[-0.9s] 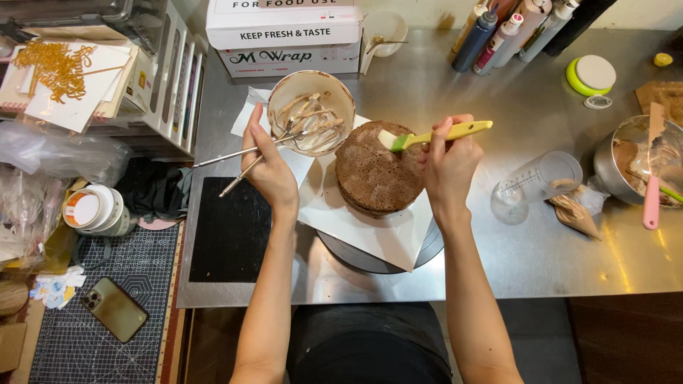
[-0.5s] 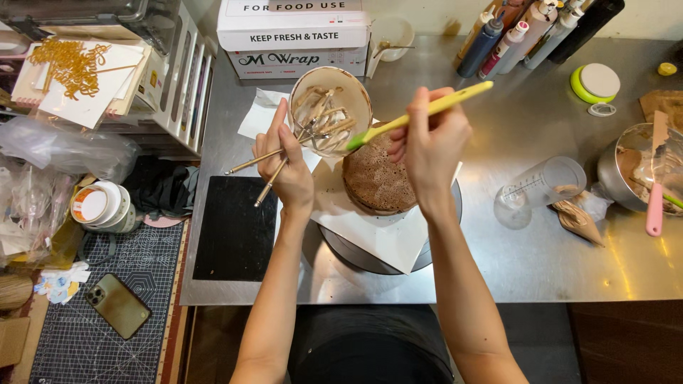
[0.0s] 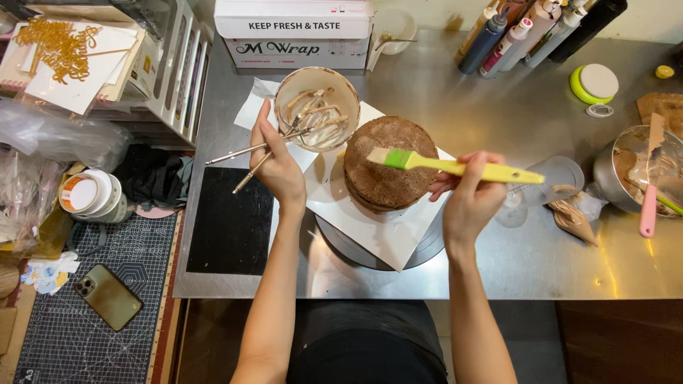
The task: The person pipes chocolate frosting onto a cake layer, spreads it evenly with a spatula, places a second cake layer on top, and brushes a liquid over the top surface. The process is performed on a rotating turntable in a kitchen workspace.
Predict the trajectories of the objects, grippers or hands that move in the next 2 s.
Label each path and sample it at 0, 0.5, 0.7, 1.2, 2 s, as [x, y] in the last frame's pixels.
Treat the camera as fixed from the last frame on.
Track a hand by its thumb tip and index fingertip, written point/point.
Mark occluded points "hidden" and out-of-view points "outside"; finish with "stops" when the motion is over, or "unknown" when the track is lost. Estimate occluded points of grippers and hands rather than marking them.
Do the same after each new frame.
yellow and green pastry brush: [454, 167] [457, 180] [452, 162] [422, 124] [444, 79]
cup with two metal beaters: [317, 110] [310, 114] [311, 112] [309, 105] [330, 101]
left hand: [264, 122]/[264, 100] [258, 130]/[259, 109] [259, 126]/[260, 104] [256, 118]/[259, 97] [298, 94]/[304, 89]
right hand: [476, 151]/[459, 159] [474, 167]/[458, 173] [471, 144]/[457, 154] [441, 104]/[429, 117] [456, 52]/[445, 70]

